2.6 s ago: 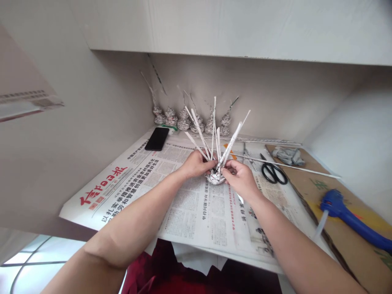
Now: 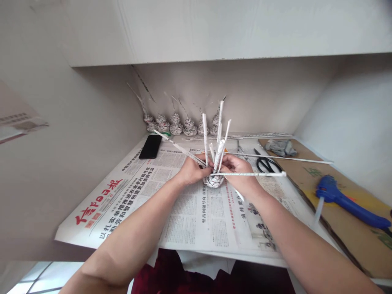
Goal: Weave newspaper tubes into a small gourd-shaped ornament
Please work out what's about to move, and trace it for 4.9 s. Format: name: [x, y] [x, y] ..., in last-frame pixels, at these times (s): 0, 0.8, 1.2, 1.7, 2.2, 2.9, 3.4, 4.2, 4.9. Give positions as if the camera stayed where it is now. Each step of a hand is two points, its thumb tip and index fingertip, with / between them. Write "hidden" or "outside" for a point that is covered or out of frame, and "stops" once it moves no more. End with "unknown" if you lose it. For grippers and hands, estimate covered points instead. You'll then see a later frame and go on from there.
right hand: [218, 166]/[219, 165] [219, 167]/[217, 165] [219, 175]/[217, 163] [219, 165]/[216, 163] [221, 166]/[219, 167] [221, 167]/[219, 168] [218, 167]/[216, 163] [217, 173]/[213, 170] [218, 166]/[222, 168]

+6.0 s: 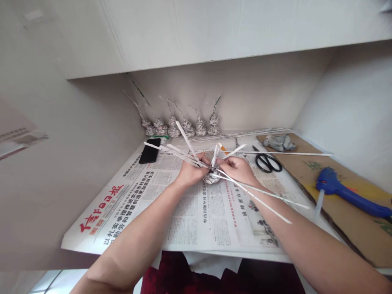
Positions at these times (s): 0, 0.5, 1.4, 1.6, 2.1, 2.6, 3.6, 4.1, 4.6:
right hand: [216, 162]/[221, 168] [216, 169]/[212, 167] [216, 165]/[219, 165] [215, 165]/[219, 165] [214, 165]/[219, 164] [214, 167]/[217, 165] [216, 168]/[214, 163] stops

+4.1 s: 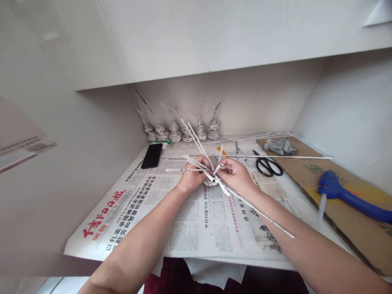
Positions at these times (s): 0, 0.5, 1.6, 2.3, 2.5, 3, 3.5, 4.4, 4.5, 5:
right hand: [217, 171]/[216, 168] [216, 171]/[214, 167] [215, 172]/[213, 166] [217, 172]/[214, 164] [216, 175]/[213, 165] [215, 177]/[212, 175] [215, 178]/[213, 178] [215, 174]/[216, 175] [215, 173]/[217, 174] [220, 168]/[219, 168]

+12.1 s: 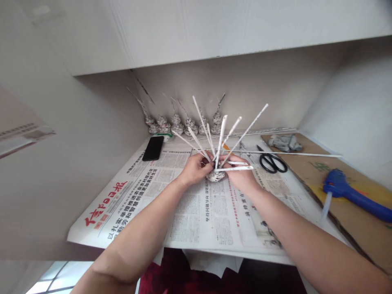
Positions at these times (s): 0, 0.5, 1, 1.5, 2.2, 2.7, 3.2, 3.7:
right hand: [222, 162]/[217, 160] [220, 163]/[217, 158] [223, 164]/[219, 162] [234, 147]/[226, 156] [217, 167]/[215, 164] [225, 166]/[224, 163] [222, 165]/[224, 158] [221, 160]/[221, 160]

